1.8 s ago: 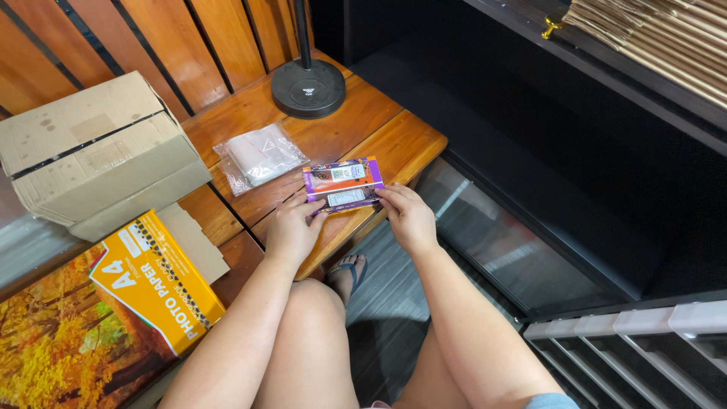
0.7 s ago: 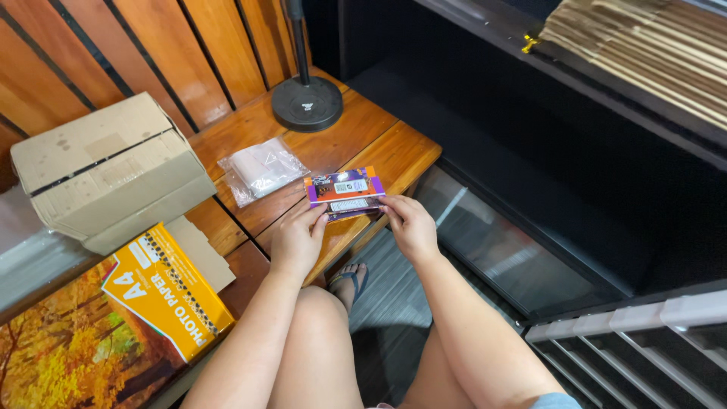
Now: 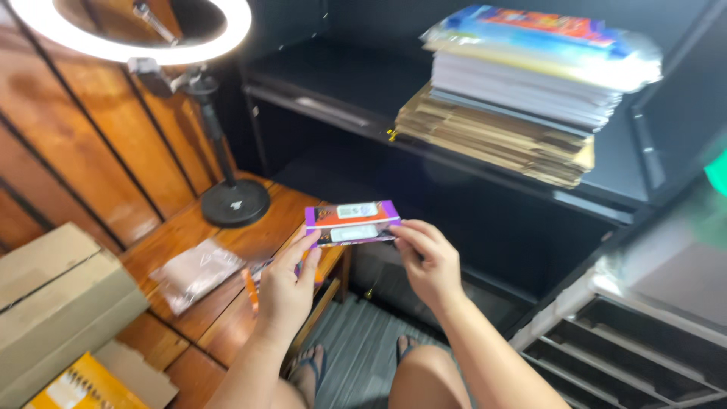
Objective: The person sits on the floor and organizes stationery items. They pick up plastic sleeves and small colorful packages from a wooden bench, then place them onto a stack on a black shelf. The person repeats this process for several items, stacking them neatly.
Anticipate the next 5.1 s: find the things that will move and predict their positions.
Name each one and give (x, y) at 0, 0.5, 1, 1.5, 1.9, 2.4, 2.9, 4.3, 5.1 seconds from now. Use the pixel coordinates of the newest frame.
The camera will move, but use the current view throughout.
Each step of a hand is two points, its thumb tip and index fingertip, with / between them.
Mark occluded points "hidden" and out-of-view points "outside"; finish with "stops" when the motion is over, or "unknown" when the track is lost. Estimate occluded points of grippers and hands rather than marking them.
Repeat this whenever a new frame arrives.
red-orange packet with purple ends: (353, 223) (489, 88) outside outside (544, 18) (557, 17) (557, 17) hidden hidden
purple ghost-print packet with orange ends: (257, 279) (257, 279) (257, 279) (257, 279) (257, 279) (257, 279) (257, 279) (281, 278) (281, 277)
left hand: (316, 249)/(319, 228) (425, 127)/(424, 98) outside outside (483, 14)/(496, 17) (463, 64)/(464, 33) (311, 263)/(310, 244) (274, 312)/(271, 297) (264, 309)/(268, 295)
right hand: (398, 238)/(391, 229) (543, 128)/(546, 113) (620, 15)/outside (585, 24)/(591, 9) (583, 35)/(581, 31) (583, 40)/(592, 26) (396, 192)/(394, 185) (317, 289)/(311, 277) (319, 283)/(312, 277)

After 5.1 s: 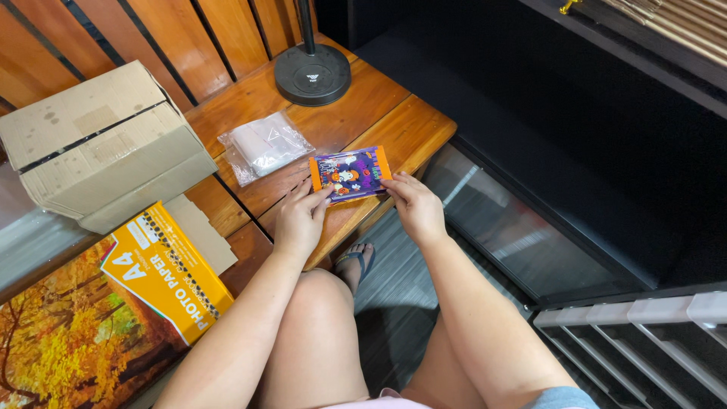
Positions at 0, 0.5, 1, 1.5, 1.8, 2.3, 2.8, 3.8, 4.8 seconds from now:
purple ghost-print packet with orange ends: (351, 175) (351, 175) (350, 175) (351, 175) (350, 175) (350, 176) (351, 176) (372, 174) outside
left hand: (327, 202)/(332, 188) (330, 205)/(333, 188) (332, 207)/(331, 190) (332, 207)/(329, 191) (331, 208)/(329, 191) (331, 208)/(329, 191) (332, 207)/(329, 191) (344, 194)/(349, 179) outside
right hand: (390, 190)/(384, 181) (389, 190)/(385, 182) (388, 192)/(384, 182) (387, 192)/(385, 182) (388, 192)/(385, 182) (387, 192)/(385, 183) (387, 192)/(385, 183) (413, 187)/(407, 180) unknown

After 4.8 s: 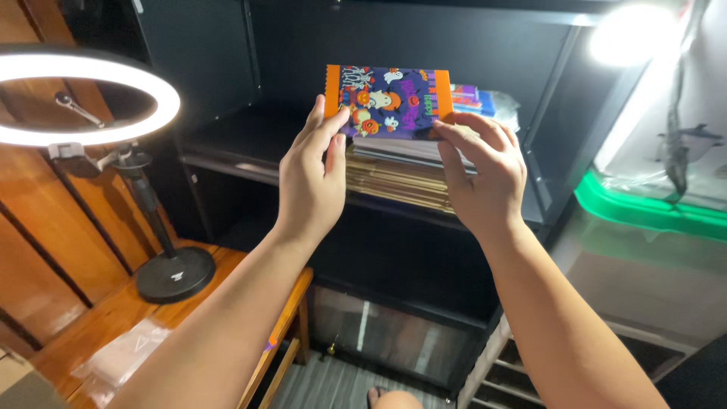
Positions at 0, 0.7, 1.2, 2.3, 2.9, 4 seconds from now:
purple ghost-print packet with orange ends: (389, 102) (425, 65) (429, 85) (429, 89) (429, 89) hidden
purple packet with white labels and orange ends: (225, 335) (225, 335) (225, 335) (225, 335) (229, 348) (230, 352)
left hand: (339, 136)/(347, 110) (382, 74)/(390, 60) (386, 88)/(397, 84) (237, 366)/(235, 346) (224, 386)/(212, 364) (224, 386)/(212, 376)
right hand: (443, 139)/(437, 125) (464, 92)/(464, 79) (466, 100)/(462, 95) (312, 300)/(309, 296) (281, 345)/(260, 327) (266, 359)/(262, 350)

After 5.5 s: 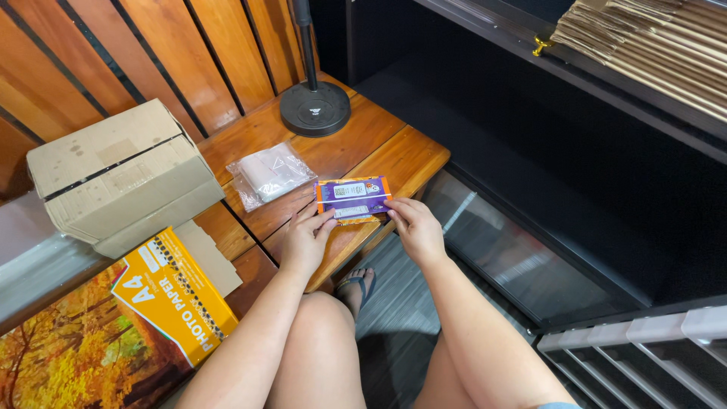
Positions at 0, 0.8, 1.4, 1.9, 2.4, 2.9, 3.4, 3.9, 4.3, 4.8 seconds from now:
purple packet with white labels and orange ends: (352, 198) (353, 198) (352, 198) (352, 199) (352, 199) (352, 200) (381, 206) (704, 36) hidden outside
left hand: (337, 222)/(338, 209) (336, 225)/(333, 211) (336, 224)/(333, 210) (337, 224)/(332, 210) (336, 223)/(332, 209) (334, 223)/(332, 210) (353, 228)/(356, 216) (502, 120)/(527, 76) outside outside
right hand: (390, 211)/(387, 203) (390, 215)/(386, 207) (389, 215)/(386, 207) (387, 216)/(385, 206) (387, 215)/(384, 205) (387, 217)/(384, 208) (418, 222)/(413, 214) (699, 136)/(698, 106) outside outside

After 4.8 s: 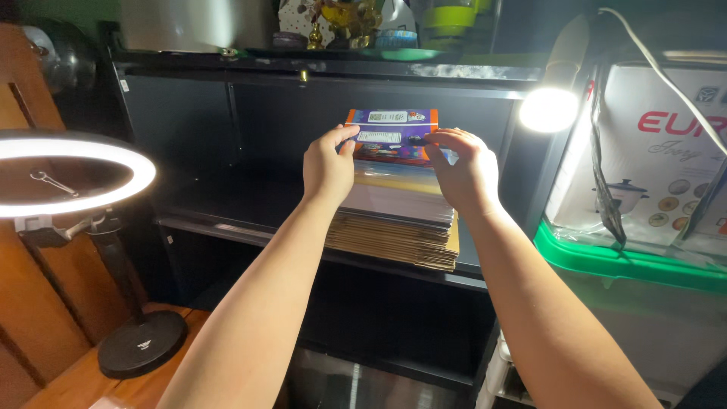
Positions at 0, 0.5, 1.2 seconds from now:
purple packet with white labels and orange ends: (392, 132) (399, 146) (389, 152)
left hand: (351, 144)/(357, 131) (357, 151)/(369, 152) (335, 241)/(339, 222)
right hand: (427, 147)/(427, 137) (423, 160)/(420, 156) (378, 231)/(372, 232)

